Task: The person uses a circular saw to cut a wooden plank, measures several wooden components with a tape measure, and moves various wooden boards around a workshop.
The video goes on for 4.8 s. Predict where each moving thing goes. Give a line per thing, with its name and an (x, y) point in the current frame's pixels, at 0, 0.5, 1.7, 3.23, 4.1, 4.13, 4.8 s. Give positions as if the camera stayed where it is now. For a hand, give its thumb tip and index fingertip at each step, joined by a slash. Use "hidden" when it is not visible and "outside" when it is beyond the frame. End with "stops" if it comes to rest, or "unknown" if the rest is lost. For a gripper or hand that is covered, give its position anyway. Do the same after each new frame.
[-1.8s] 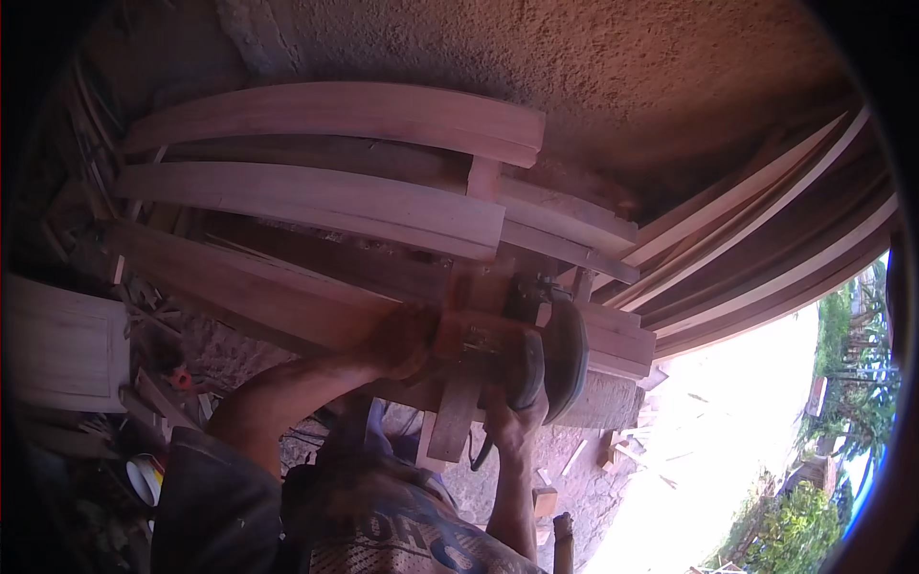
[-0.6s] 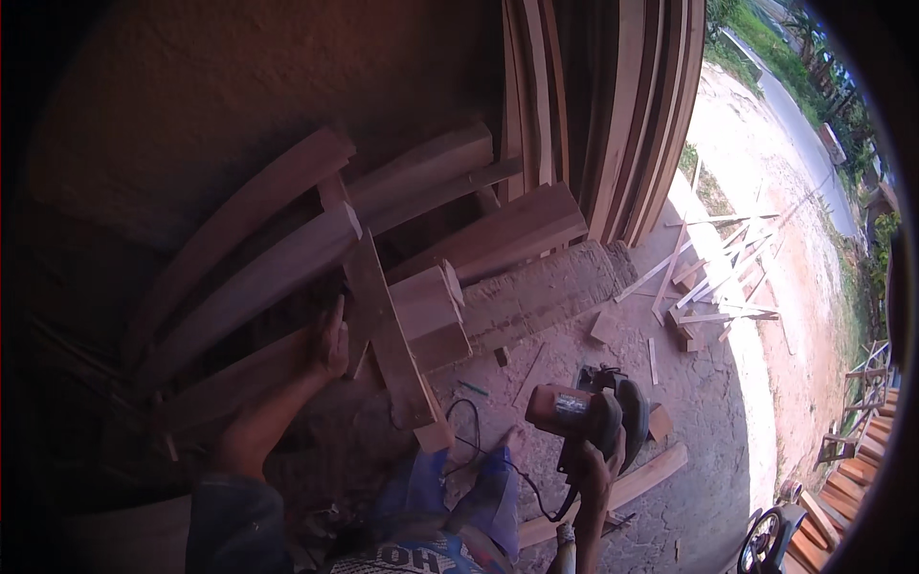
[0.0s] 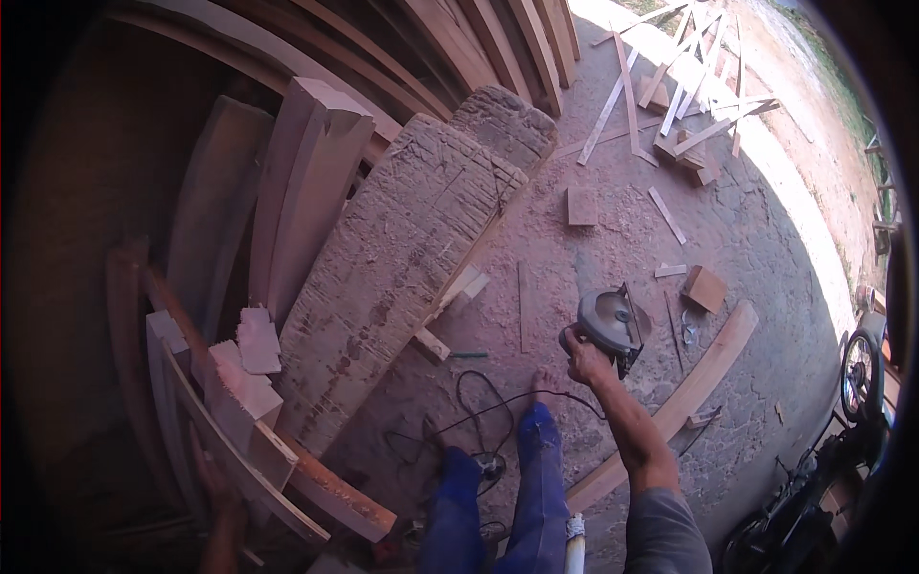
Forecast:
circular saw: (610, 324) (604, 299) (605, 287) stops
wooden square cutting guide: (241, 448) (264, 452) (231, 439) (288, 366) stops
long reddish wooden plank: (233, 402) (176, 430) (164, 534) (189, 531) (200, 550) stops
long pale wooden plank: (169, 402) (169, 402) (169, 402) (169, 402) (200, 445) (201, 449) (223, 460)
left hand: (205, 454)/(194, 427) (202, 454)/(191, 432) (229, 440)/(211, 414) (256, 474)/(229, 459) (202, 456)/(211, 436) (204, 461)/(212, 441) (213, 483)/(227, 479)
right hand: (575, 362)/(570, 332) (577, 337)/(577, 330) (351, 319)/(357, 290) (452, 348)/(450, 333) (182, 306)/(174, 267) (184, 308)/(178, 271) (208, 337)/(196, 300)

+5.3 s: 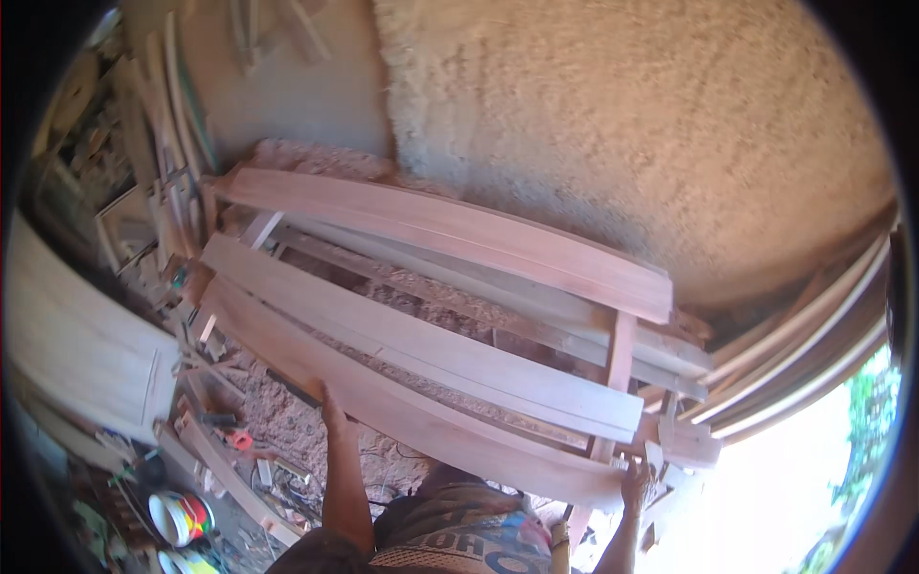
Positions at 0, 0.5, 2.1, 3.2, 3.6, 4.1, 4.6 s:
long reddish wooden plank: (395, 409) (474, 438) (481, 283) (486, 308) (510, 323) stops
long pale wooden plank: (409, 342) (409, 342) (409, 342) (409, 342) (453, 369) (455, 392) (446, 392)
left hand: (320, 384)/(326, 378) (298, 386)/(326, 363) (524, 299)/(496, 258) (458, 286)/(456, 271) (359, 313)/(344, 306) (370, 333)/(363, 331) (369, 371)/(350, 361)
right hand: (630, 464)/(645, 456) (680, 456)/(686, 451) (753, 408)/(761, 391) (645, 339)/(654, 336) (628, 426)/(629, 423) (623, 462)/(630, 459) (636, 512)/(632, 515)

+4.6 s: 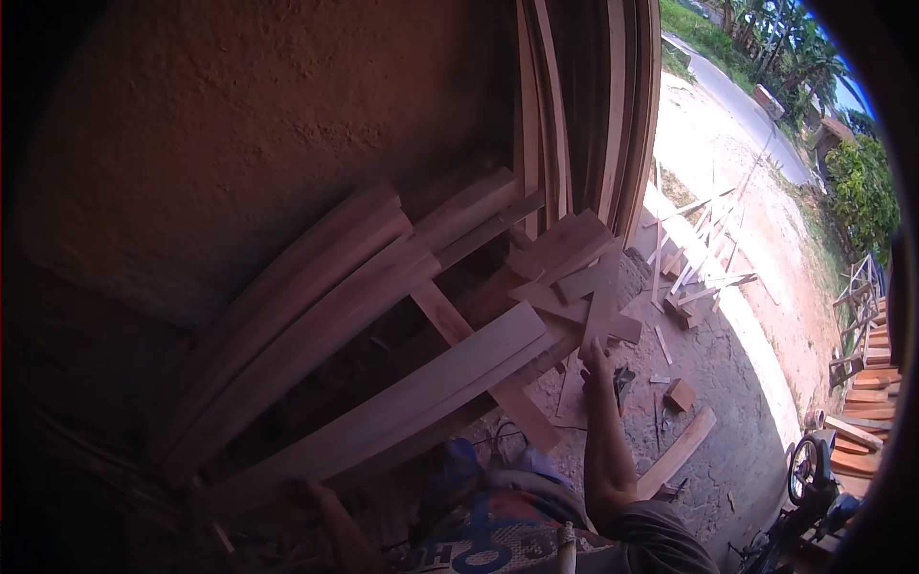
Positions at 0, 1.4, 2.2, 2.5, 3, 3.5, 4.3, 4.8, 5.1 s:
wooden square cutting guide: (595, 306) (495, 354) (490, 363) (488, 355) (489, 350) (491, 347) (526, 332) (534, 322) (536, 320)
long pale wooden plank: (385, 416) (357, 432) (362, 430) (362, 429) (355, 430) (355, 430) (371, 426) (377, 420) (378, 422)
left hand: (300, 466)/(289, 472) (471, 390)/(436, 346) (464, 384)/(434, 343) (462, 376)/(432, 344) (457, 376)/(428, 348) (462, 377)/(429, 348) (495, 352)/(465, 325) stops
right hand: (592, 340)/(596, 343) (522, 411)/(514, 415) (514, 406)/(505, 410) (509, 394)/(501, 402) (509, 394)/(499, 401) (509, 395)/(501, 402) (552, 370)/(544, 370) stops

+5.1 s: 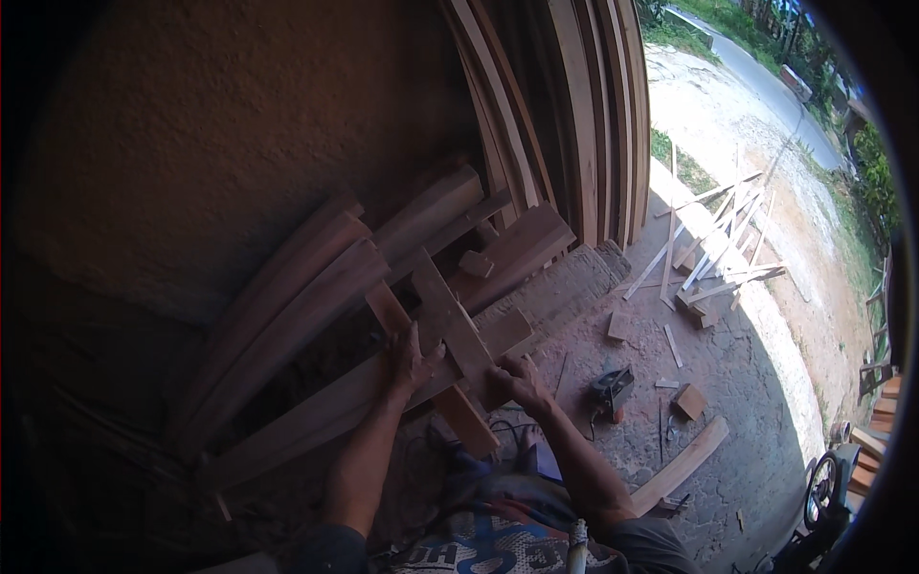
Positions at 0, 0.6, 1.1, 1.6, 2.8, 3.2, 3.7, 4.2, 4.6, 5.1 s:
circular saw: (610, 392) (610, 392) (610, 392) (610, 392) (610, 392) (610, 392) (610, 392) (610, 392) (610, 392) (630, 398)
wooden square cutting guide: (457, 323) (437, 339) (417, 350) (420, 350) (419, 358) (421, 352) (415, 354) (385, 363) (340, 393) (385, 375)
long pale wooden plank: (337, 409) (324, 416) (317, 421) (319, 416) (320, 418) (322, 411) (326, 412) (398, 350) (344, 343) (396, 353)
small wood offcut: (477, 264) (477, 264) (477, 264) (477, 264) (477, 264) (487, 263) (578, 320) (635, 359) stops
left hand: (444, 349)/(416, 321) (423, 361)/(396, 330) (406, 374)/(381, 343) (407, 370)/(381, 342) (406, 376)/(378, 350) (412, 375)/(384, 347) (409, 373)/(383, 347) (372, 380)/(349, 354) (362, 369)/(332, 352) (389, 370)/(360, 352)
right hand: (495, 370)/(494, 367) (473, 382)/(471, 379) (451, 395)/(453, 399) (455, 396)/(459, 396) (477, 324)/(485, 334) (493, 272)/(485, 264) (616, 349)/(636, 345) (568, 450)/(574, 445) (578, 413)/(581, 409) (609, 415)/(612, 398)

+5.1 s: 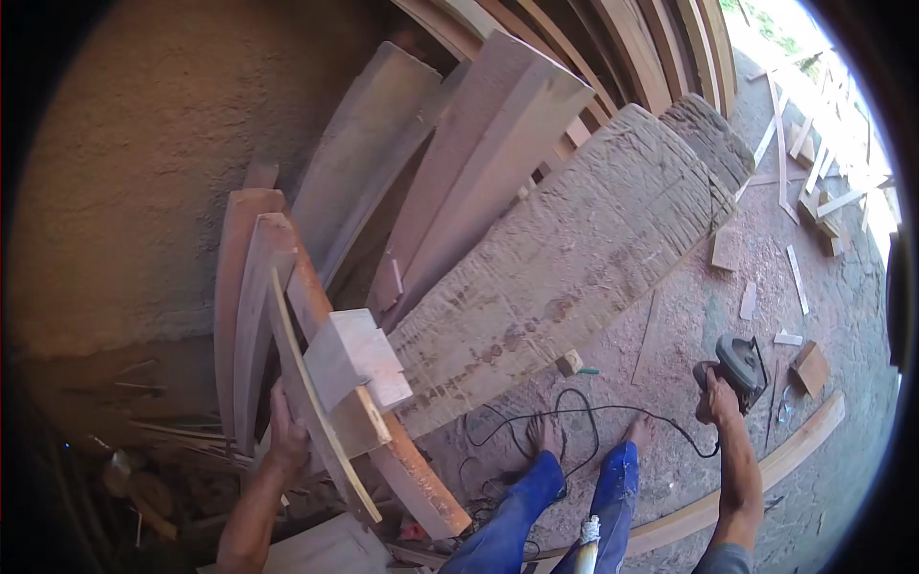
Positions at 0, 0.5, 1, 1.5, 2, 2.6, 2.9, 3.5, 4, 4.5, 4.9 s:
circular saw: (735, 373) outside (395, 551) (393, 520) (383, 519) (376, 504) (370, 492) (352, 469) (333, 464) (328, 453) (314, 449)
wooden square cutting guide: (319, 409) (362, 381) (371, 379) (356, 374) (355, 375) (353, 374) (356, 374) (349, 371) (349, 367) (342, 367) (340, 368)
long pale wooden plank: (333, 373) (290, 444) (293, 441) (293, 438) (294, 438) (293, 437) (296, 437) (292, 440) stops
left hand: (305, 413)/(293, 376) (348, 403)/(320, 370) (355, 397)/(328, 365) (352, 404)/(329, 369) (351, 402)/(329, 372) (350, 402)/(328, 372) (342, 391)/(331, 370) (338, 390)/(330, 375) (339, 391)/(332, 377) (334, 392)/(328, 378) (330, 391)/(327, 379)
right hand: (705, 396)/(711, 368) outside outside outside/(428, 557) outside/(418, 564) outside/(413, 553) (390, 565)/(406, 543) (376, 541)/(376, 500) (349, 531)/(366, 509) (345, 521)/(359, 498) (328, 514)/(342, 485)

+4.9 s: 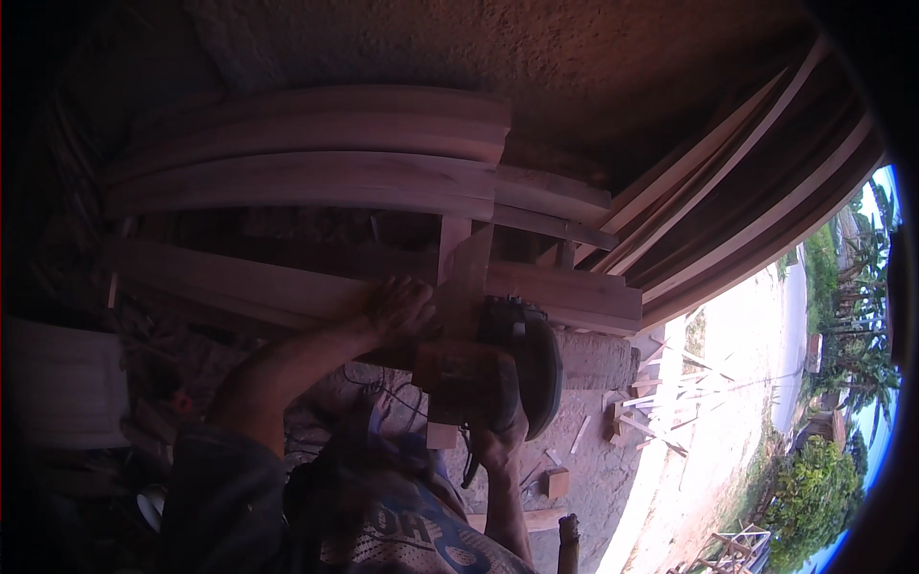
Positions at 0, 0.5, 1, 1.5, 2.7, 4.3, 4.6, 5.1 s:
circular saw: (494, 369) (495, 360) (496, 352) (500, 343) (502, 302) (546, 449) (534, 438) (530, 433)
wooden square cutting guide: (459, 309) (460, 307) (459, 306) (459, 304) (452, 350) (357, 291) (354, 305) (388, 315)
long pale wooden plank: (302, 294) (301, 293) (302, 294) (301, 296) (283, 296) (376, 278) (373, 286) (403, 300)
left hand: (430, 310)/(424, 297) (429, 309)/(423, 297) (424, 310)/(422, 300) (415, 322)/(419, 309) (442, 306)/(457, 288) (367, 261)/(369, 257) (363, 279)/(357, 263) (383, 294)/(381, 276)
right hand: (471, 411)/(486, 395) (472, 402)/(488, 384) (474, 396)/(487, 379) (477, 388)/(490, 368) (487, 332)/(497, 316) (514, 444)/(519, 433) (502, 433)/(507, 424) (490, 429)/(492, 425)

